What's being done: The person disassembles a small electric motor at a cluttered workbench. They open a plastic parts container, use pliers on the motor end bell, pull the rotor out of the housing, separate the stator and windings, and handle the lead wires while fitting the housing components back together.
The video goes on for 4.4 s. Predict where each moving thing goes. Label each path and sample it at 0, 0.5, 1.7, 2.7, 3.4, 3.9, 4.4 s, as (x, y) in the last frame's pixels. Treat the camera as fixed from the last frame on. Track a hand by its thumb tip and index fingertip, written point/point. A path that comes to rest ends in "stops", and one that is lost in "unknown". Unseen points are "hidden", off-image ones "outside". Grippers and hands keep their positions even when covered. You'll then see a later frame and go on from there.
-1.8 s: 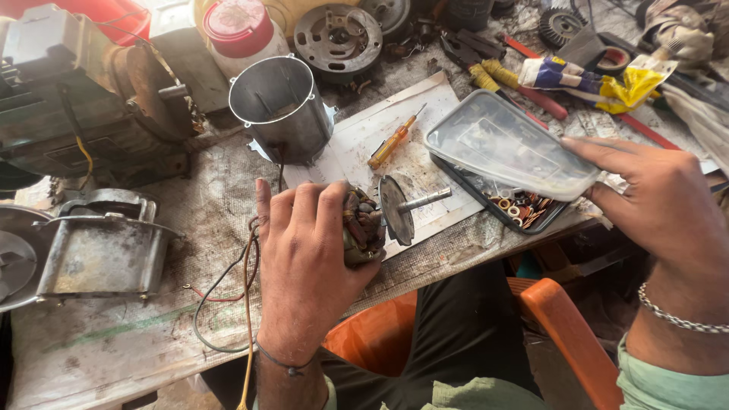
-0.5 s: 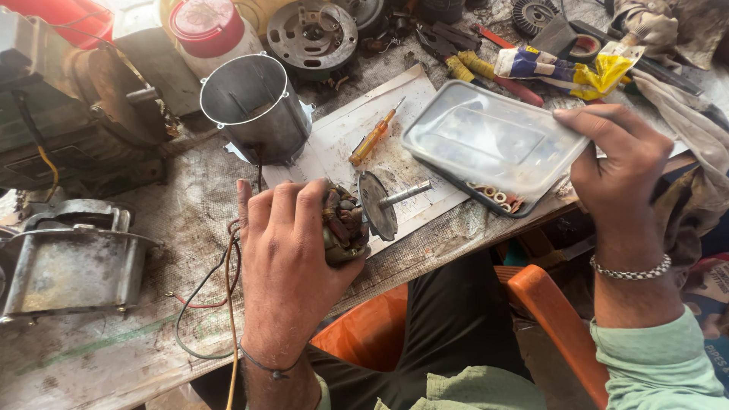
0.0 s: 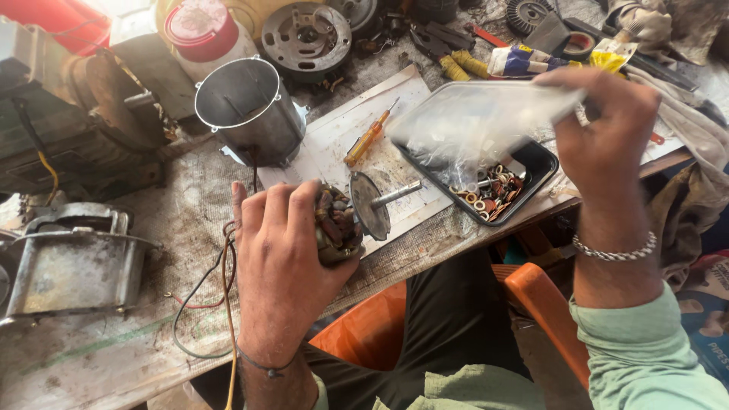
clear plastic lid: (484, 116) (469, 128) (516, 52) stops
small washer: hidden hidden hidden (434, 180) (435, 179) (417, 186) (416, 186)
left hand: (353, 255)/(316, 182) (353, 255)/(316, 183) (380, 265)/(355, 165) (373, 253)/(363, 169) (374, 253)/(364, 169) stops
right hand: (552, 91)/(545, 88) (562, 103)/(535, 105) (481, 195)/(484, 177) (441, 177)/(426, 159) (449, 191)/(435, 165) (433, 198)/(435, 155) (426, 196)/(439, 126)

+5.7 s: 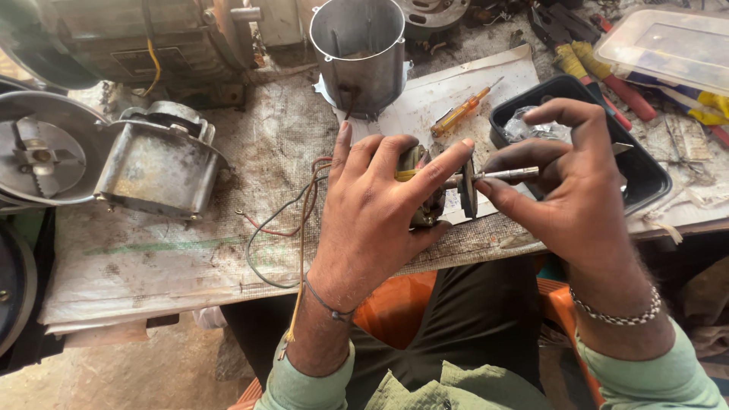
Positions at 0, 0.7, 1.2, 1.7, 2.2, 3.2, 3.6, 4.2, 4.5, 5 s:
motor stator and rotor assembly with wires: (417, 186) (417, 187) (416, 187) (418, 189) (408, 188) (407, 185) (406, 185) (388, 201) (392, 200) (385, 197)
cylindrical metal motor housing: (360, 55) (360, 55) (360, 55) (360, 55) (341, 55) (562, 168) (501, 172) (443, 177) stops
left hand: (440, 227)/(471, 141) (439, 230)/(462, 127) (426, 230)/(413, 135) (422, 229)/(417, 126) (411, 241)/(394, 125) (407, 247)/(375, 134) (408, 247)/(378, 135) (426, 253)/(400, 116) (428, 245)/(407, 128) (409, 259)/(381, 124)
right hand: (488, 188)/(535, 118) (542, 195)/(631, 84) (567, 161)/(665, 78) (506, 146)/(530, 36) (363, 114)/(366, 16) (587, 222)/(559, 107) (529, 215)/(489, 107) (474, 215)/(446, 116) (494, 231)/(467, 87) (485, 238)/(471, 117)

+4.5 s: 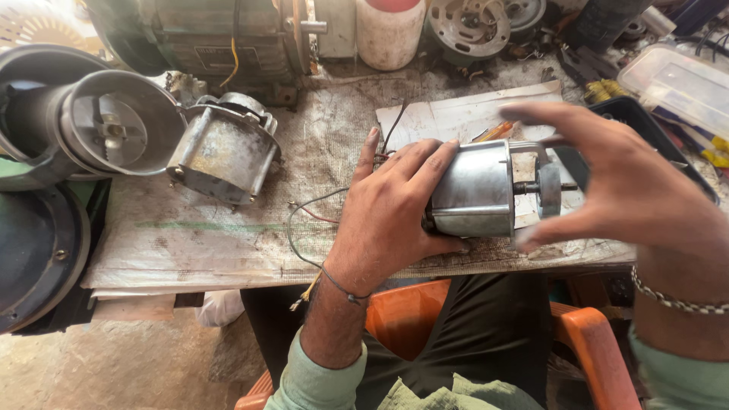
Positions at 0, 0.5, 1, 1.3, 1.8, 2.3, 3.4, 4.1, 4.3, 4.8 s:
motor stator and rotor assembly with wires: (428, 205) (422, 202) (428, 206) (445, 225) (447, 229) (460, 216) (477, 190) (467, 206) (463, 201) (450, 195)
cylindrical metal motor housing: (484, 189) (486, 188) (501, 183) (524, 199) (533, 204) (540, 181) (502, 166) (508, 170) (507, 167) (497, 162)
blue, white and yellow packet: (700, 141) (700, 141) (700, 141) (700, 141) (700, 141) (700, 141) (700, 141) (700, 141) (700, 141) (682, 106)
left hand: (457, 252)/(452, 140) (436, 264)/(429, 134) (460, 250)/(419, 109) (490, 269)/(440, 112) (496, 276)/(458, 115) (513, 273)/(444, 114) (497, 252)/(453, 121) (504, 244)/(472, 141) (501, 241)/(472, 146) (491, 238)/(457, 151)
right hand: (524, 243)/(509, 110) (511, 251)/(507, 138) (528, 245)/(544, 121) (571, 261)/(593, 124) (576, 281)/(631, 123) (559, 244)/(627, 122) (511, 237)/(519, 89) outside outside (653, 134)/(670, 119)

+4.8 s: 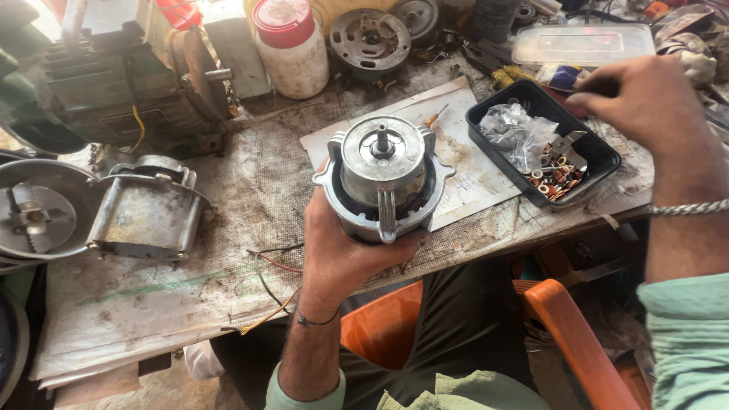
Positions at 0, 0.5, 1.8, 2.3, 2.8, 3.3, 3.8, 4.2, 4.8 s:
motor stator and rotor assembly with wires: (376, 207) (378, 208) (358, 205) (367, 216) (382, 210) (388, 213) (379, 213) (383, 211) (388, 215)
cylindrical metal motor housing: (383, 177) (384, 177) (335, 185) (371, 191) (389, 182) (394, 183) (386, 181) (389, 177) (394, 180)
pliers with yellow and red handles: (510, 75) (510, 75) (510, 75) (510, 75) (512, 75) (514, 74) (513, 74) (545, 37) (466, 117)
left hand: (421, 240)/(374, 165) (423, 241)/(376, 164) (384, 255)/(346, 179) (410, 255)/(373, 174) (422, 243)/(377, 162) (424, 246)/(387, 166) (420, 247)/(377, 159) (416, 245)/(379, 163) (428, 243)/(380, 158)
right hand: (571, 104)/(582, 87) (580, 84)/(618, 58) (592, 304)/(588, 289) (639, 276)/(630, 264) (525, 80)/(524, 67) (544, 115)/(521, 85) (538, 120)/(518, 76) (558, 77)/(559, 39) (466, 195)/(448, 138)

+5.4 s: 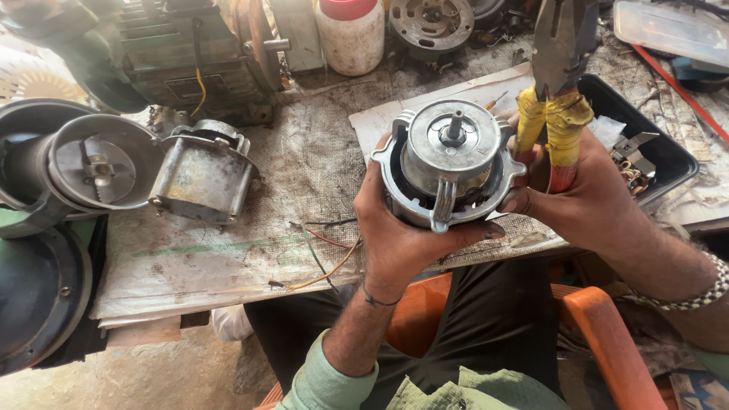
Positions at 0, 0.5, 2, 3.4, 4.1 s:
cylindrical metal motor housing: (448, 163) (458, 176) (443, 164) stops
pliers with yellow and red handles: (555, 108) (568, 123) (604, 98) (650, 79) (569, 113)
left hand: (490, 228)/(418, 135) (501, 238)/(422, 148) (489, 220)/(417, 134) stops
right hand: (504, 203)/(506, 146) (495, 219)/(502, 163) (596, 116)/(552, 75) (585, 121)/(540, 86) (595, 119)/(559, 89)

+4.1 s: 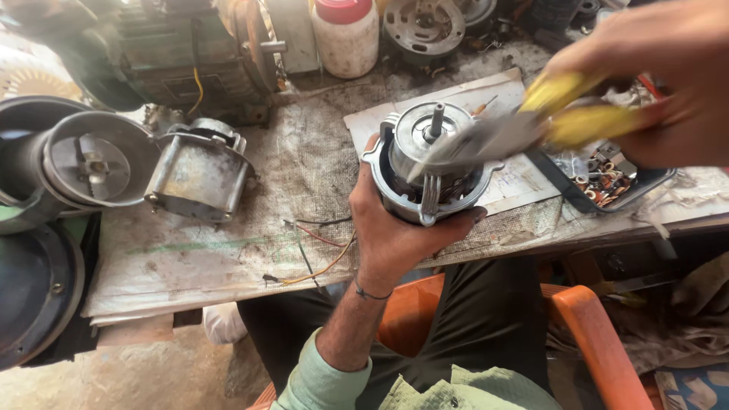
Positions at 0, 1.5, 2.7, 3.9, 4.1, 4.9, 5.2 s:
motor stator and rotor assembly with wires: (424, 191) (416, 173) (423, 191) (437, 193) (435, 191) (440, 198) (458, 214)
cylindrical metal motor housing: (433, 161) (420, 148) (440, 159) (454, 167) (452, 165) (455, 168) (486, 201)
pliers with yellow and red handles: (552, 114) (666, 22) hidden hidden hidden hidden hidden
left hand: (480, 216)/(406, 133) (464, 201)/(401, 146) (478, 217)/(418, 147) (490, 222)/(425, 141) (488, 221)/(426, 144) (489, 222)/(422, 142) (508, 246)/(426, 149)
right hand: (579, 122)/(545, 93) (615, 90)/(613, 40) (460, 196)/(433, 60) (473, 201)/(452, 42) (496, 213)/(436, 53) (555, 95)/(471, 22) (510, 255)/(477, 111)

